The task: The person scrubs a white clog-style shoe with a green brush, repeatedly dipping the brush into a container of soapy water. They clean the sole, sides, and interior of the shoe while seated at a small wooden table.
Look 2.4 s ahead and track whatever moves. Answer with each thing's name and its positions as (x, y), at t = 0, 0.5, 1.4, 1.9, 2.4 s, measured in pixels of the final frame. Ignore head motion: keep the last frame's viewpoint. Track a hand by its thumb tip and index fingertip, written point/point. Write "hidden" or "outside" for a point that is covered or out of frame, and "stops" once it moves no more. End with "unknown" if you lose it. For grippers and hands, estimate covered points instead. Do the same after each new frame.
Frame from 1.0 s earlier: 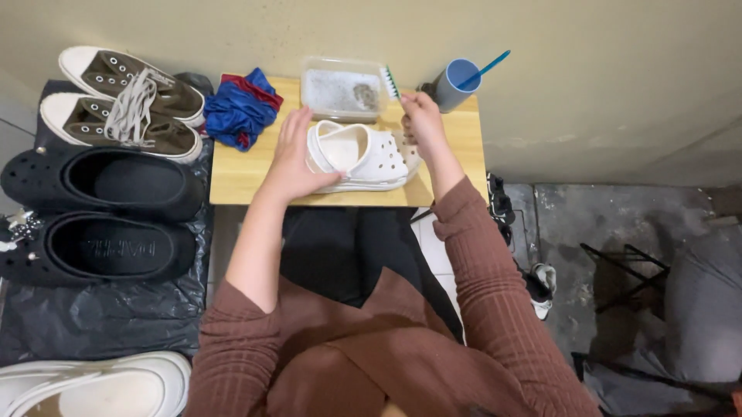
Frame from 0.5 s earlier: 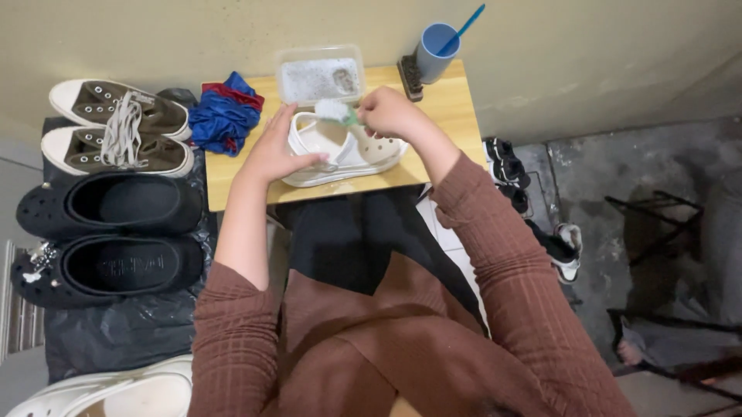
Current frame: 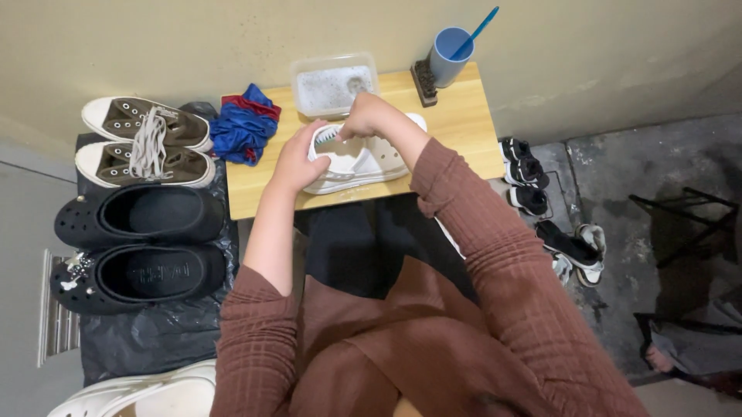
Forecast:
green scrub brush: (337, 133) (338, 143) (326, 154) (380, 141) (415, 122)
left hand: (327, 160)/(326, 121) (316, 165)/(311, 121) (319, 168)/(304, 122) (326, 170)/(304, 121) (311, 146)/(309, 126)
right hand: (340, 136)/(353, 134) (340, 144)/(349, 133) (338, 155)/(339, 150) (388, 146)/(396, 136) (423, 130)/(424, 129)

